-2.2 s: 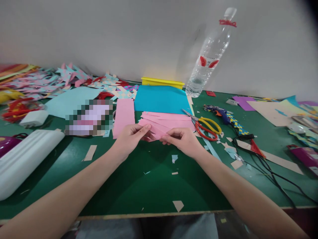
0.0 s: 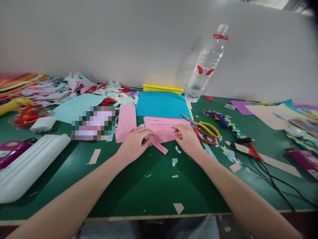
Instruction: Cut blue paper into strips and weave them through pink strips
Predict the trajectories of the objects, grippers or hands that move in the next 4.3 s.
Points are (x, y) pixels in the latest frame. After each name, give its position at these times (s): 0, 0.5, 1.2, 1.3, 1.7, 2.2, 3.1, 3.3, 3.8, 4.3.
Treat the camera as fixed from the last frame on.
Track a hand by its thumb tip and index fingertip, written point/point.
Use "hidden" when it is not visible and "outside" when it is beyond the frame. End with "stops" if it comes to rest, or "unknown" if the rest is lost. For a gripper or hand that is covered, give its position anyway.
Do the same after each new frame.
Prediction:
pink paper strip: (161, 129) (159, 130) (162, 140) (154, 137) (152, 143) (149, 127) (153, 133) (154, 132) (154, 129) (149, 132)
left hand: (152, 137)/(155, 136) (154, 139)/(158, 139) (153, 130)/(159, 123) (150, 127)/(158, 123) (143, 121)/(157, 125) (139, 118)/(153, 123) (155, 134)/(156, 140) (155, 134)/(159, 133) (149, 128)/(146, 118) (148, 127)/(150, 129)
right hand: (178, 134)/(171, 129) (175, 135)/(169, 131) (163, 140)/(163, 137) (161, 138)/(155, 135) (153, 143)/(145, 135) (157, 133)/(156, 140) (154, 140)/(155, 141) (155, 138)/(155, 142) (156, 136)/(161, 143) (154, 138)/(156, 140)

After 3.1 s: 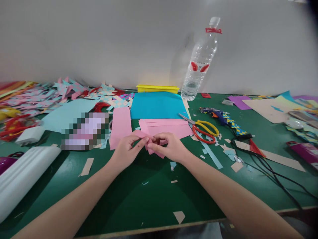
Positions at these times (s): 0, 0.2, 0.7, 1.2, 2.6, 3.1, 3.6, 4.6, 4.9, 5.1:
pink paper strip: (147, 138) (148, 137) (147, 133) (143, 137) (141, 133) (140, 132) (144, 130) (151, 137) (155, 144) (155, 144)
left hand: (149, 138)/(151, 145) (148, 138)/(153, 138) (143, 133)/(139, 122) (142, 132)/(144, 134) (139, 130)/(139, 129) (136, 128)/(136, 126) (137, 129)/(137, 126) (142, 134)/(142, 130) (146, 139)/(147, 132) (143, 137)/(147, 135)
right hand: (149, 145)/(150, 146) (149, 144)/(150, 147) (150, 140)/(157, 148) (148, 143)/(151, 145) (153, 138)/(151, 138) (148, 141)/(152, 139) (156, 132)/(155, 132) (174, 124)/(170, 119) (175, 126)/(170, 122) (174, 127)/(171, 122)

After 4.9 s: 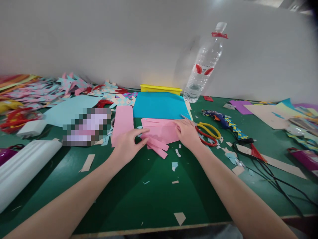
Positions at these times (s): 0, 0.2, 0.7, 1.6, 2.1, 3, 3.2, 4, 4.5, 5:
pink paper strip: hidden hidden (162, 126) (157, 145) (147, 143) (149, 137) (149, 137) (150, 139) (151, 136) (150, 134)
left hand: (149, 138)/(150, 131) (146, 135)/(150, 134) (144, 136)/(149, 135) (151, 136)/(154, 131) (148, 132)/(143, 145) (145, 133)/(143, 142) (147, 134)/(148, 141) (149, 134)/(147, 141) (147, 130)/(146, 142) (144, 128)/(145, 139)
right hand: (178, 127)/(173, 123) (177, 127)/(174, 122) (177, 127)/(172, 125) (155, 142)/(153, 144) (158, 142)/(150, 141) (156, 143)/(163, 151) (156, 144)/(163, 152) (155, 144)/(165, 151) (157, 138)/(155, 136) (156, 139)/(157, 139)

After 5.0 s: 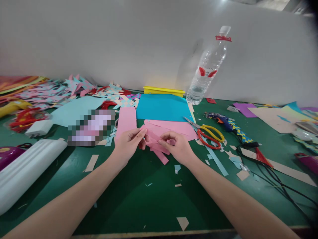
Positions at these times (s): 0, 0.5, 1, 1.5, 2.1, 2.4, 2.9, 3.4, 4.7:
pink paper strip: (153, 135) (151, 132) (151, 130) (152, 130) (154, 142) (155, 144) (152, 154) stops
left hand: (148, 130)/(148, 140) (144, 127)/(145, 136) (142, 126)/(143, 128) (148, 133)/(142, 119) (151, 141)/(152, 129) (151, 143)/(155, 136) (150, 139)/(153, 134) (150, 138)/(155, 137) (149, 132)/(155, 132)
right hand: (159, 141)/(160, 140) (161, 139)/(161, 139) (163, 138)/(163, 138) (162, 140)/(163, 144) (156, 148)/(163, 151) (171, 129)/(168, 125) (158, 120)/(155, 112) (165, 114)/(163, 117) (186, 102)/(189, 105)

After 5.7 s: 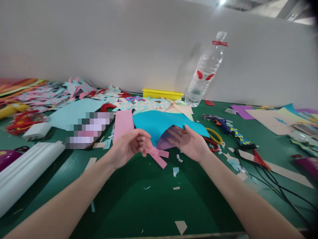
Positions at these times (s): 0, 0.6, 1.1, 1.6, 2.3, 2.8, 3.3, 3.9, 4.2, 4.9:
blue paper sheet: (166, 124) (164, 120) (163, 126) (163, 128) (161, 127) (161, 125) (154, 127) (168, 116) (167, 114) (182, 114)
left hand: (141, 130)/(150, 137) (149, 141)/(158, 130) (137, 131)/(140, 125) (142, 135)/(146, 130) (134, 129)/(132, 122) unknown
right hand: (184, 124)/(176, 127) (183, 129)/(178, 134) (187, 123)/(181, 129) (171, 141)/(173, 125) (189, 129)/(190, 124) (188, 129)/(193, 122) (155, 168)/(159, 130) (158, 160)/(161, 129) (178, 135)/(193, 115) (177, 134)/(190, 122)

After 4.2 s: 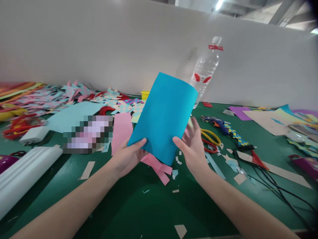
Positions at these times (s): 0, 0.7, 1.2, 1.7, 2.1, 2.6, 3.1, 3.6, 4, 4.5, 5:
blue paper sheet: (164, 118) (180, 117) (180, 117) (177, 120) (177, 119) (162, 120) (172, 118) (175, 122) (175, 123) (178, 121) (185, 120)
left hand: (147, 137)/(148, 127) (148, 138)/(152, 137) (149, 139)/(150, 144) (147, 137)/(148, 143) (146, 137)/(146, 145) (134, 130)/(135, 133) (134, 137)/(160, 135) (164, 157)/(164, 154) (159, 151)/(157, 146) (159, 147)/(156, 138) (143, 134)/(141, 141)
right hand: (176, 137)/(190, 117) (175, 136)/(188, 124) (175, 136)/(189, 124) (174, 136)/(187, 125) (174, 136)/(188, 123) (171, 137)/(170, 132) (176, 135)/(175, 137) (166, 145)/(167, 150) (164, 148)/(164, 149) (163, 149)/(165, 135) (166, 144)/(168, 141)

